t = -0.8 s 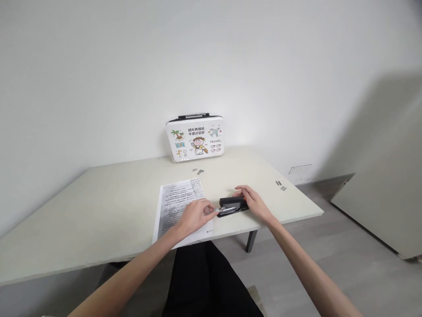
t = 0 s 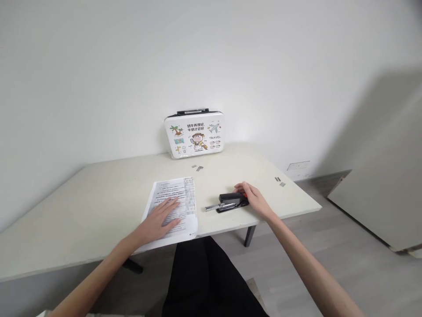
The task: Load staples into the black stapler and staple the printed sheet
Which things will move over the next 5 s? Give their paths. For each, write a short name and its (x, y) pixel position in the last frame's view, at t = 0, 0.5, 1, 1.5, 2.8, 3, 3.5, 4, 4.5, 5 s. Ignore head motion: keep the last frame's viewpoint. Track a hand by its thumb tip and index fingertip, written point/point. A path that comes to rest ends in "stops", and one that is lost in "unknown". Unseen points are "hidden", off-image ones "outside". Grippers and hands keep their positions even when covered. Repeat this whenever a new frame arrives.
strip of staples: (194, 166) (194, 166) (194, 166) (194, 166) (194, 167) (194, 167) (197, 169) (211, 176) (209, 200) (212, 204)
left hand: (179, 221)/(181, 203) (190, 213)/(193, 209) (211, 210)/(209, 210) (196, 177)/(194, 177) (197, 172)/(196, 166) (196, 171)/(196, 167) (201, 169)/(199, 173) (211, 173)/(214, 174) (211, 201)/(208, 200) (213, 207)/(211, 206)
right hand: (244, 181)/(236, 189) (242, 183)/(234, 192) (231, 202)/(231, 196) stops

